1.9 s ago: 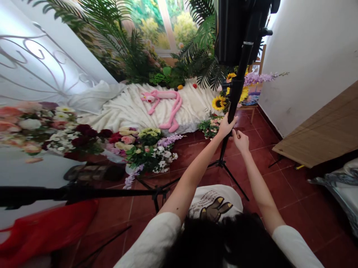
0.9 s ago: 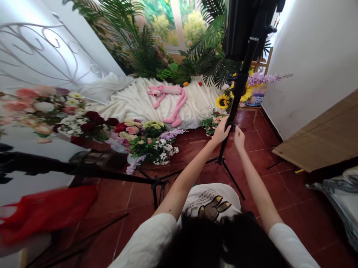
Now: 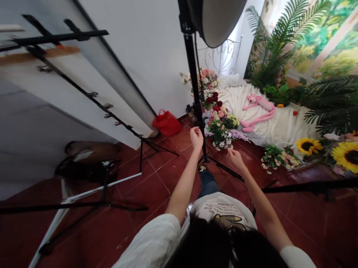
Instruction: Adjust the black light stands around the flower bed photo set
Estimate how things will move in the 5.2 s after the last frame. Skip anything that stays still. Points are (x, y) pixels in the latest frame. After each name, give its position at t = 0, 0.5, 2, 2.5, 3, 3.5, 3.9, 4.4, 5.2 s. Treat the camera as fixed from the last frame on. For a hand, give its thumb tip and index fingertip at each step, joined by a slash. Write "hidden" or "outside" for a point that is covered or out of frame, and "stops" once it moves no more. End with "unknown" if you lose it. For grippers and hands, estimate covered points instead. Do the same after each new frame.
black light stand with round dish reflector: (198, 110) (198, 108) (199, 108) (199, 109) (198, 109) (197, 107) (195, 97) (195, 92) (196, 94)
left hand: (200, 130)/(199, 128) (203, 113)/(201, 112) (203, 114)/(201, 114) unknown
right hand: (228, 148)/(229, 157) (210, 121)/(209, 124) unknown

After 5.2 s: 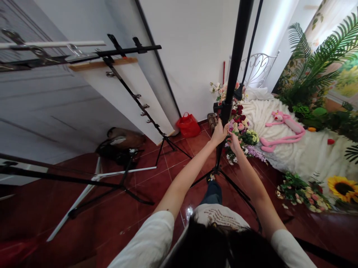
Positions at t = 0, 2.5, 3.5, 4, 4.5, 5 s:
black light stand with cylindrical studio lamp: (336, 258) (336, 258) (336, 258) (336, 258) (336, 258) outside
black light stand with round dish reflector: (225, 113) (224, 115) (227, 146) stops
left hand: (228, 123)/(226, 119) (226, 138)/(223, 136) (224, 144)/(219, 140) (288, 196)/(284, 187) outside outside

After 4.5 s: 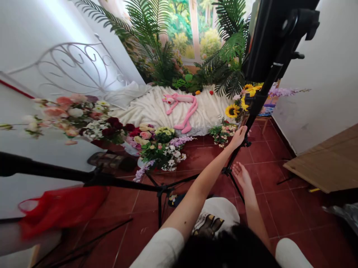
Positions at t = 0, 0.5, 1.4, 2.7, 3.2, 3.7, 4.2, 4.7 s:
black light stand with cylindrical studio lamp: (251, 121) (251, 120) (253, 111) (248, 127) stops
left hand: (246, 125)/(250, 132) (246, 125)/(249, 132) (258, 100)/(259, 112) (250, 125)/(249, 134) (251, 127)/(247, 136) stops
right hand: (238, 162)/(237, 163) (249, 140)/(251, 145) (247, 139)/(250, 148) (243, 149)/(246, 154) (248, 142)/(252, 151) (251, 137)/(251, 149) (252, 139)/(257, 149) (244, 145)/(253, 146)

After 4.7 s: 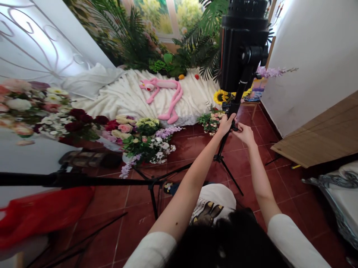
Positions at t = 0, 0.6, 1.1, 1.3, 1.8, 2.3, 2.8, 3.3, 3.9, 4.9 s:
black light stand with cylindrical studio lamp: (232, 112) (231, 112) (232, 113) (229, 116) (125, 166) stops
black light stand with round dish reflector: (70, 179) (70, 179) (70, 179) (70, 179) (70, 179) (70, 179) (70, 179) outside outside outside
left hand: (237, 111)/(234, 122) (237, 111)/(235, 121) (237, 113)/(235, 120) (232, 123)/(231, 120) (173, 150)/(177, 154) (21, 192)/(23, 194) outside/(9, 170) outside outside/(1, 168) outside/(39, 176)
right hand: (231, 131)/(240, 132) (229, 127)/(241, 132) (231, 125)/(241, 131) (234, 126)/(240, 134) (188, 140)/(195, 146) (116, 169)/(135, 169) (50, 164)/(66, 169) (45, 164)/(62, 168) (51, 164)/(60, 167) unknown

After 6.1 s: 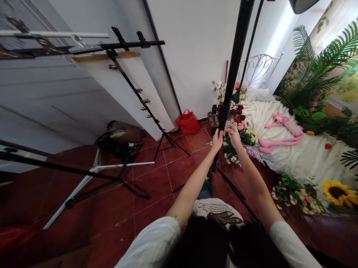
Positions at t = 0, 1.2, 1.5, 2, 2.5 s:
black light stand with round dish reflector: (224, 113) (224, 120) (223, 126) stops
left hand: (222, 131)/(223, 134) (213, 131)/(224, 135) stops
right hand: (228, 131)/(228, 126) (213, 125)/(218, 119) (212, 130)/(219, 124) (220, 142)/(224, 129) (226, 136)/(224, 133)

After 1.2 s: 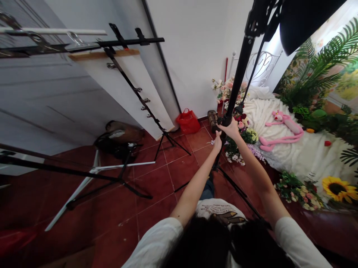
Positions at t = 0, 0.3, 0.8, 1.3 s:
black light stand with round dish reflector: (227, 119) (226, 125) stops
right hand: (216, 124)/(222, 118) (216, 129)/(222, 122) (224, 140)/(227, 128) (229, 135)/(227, 131)

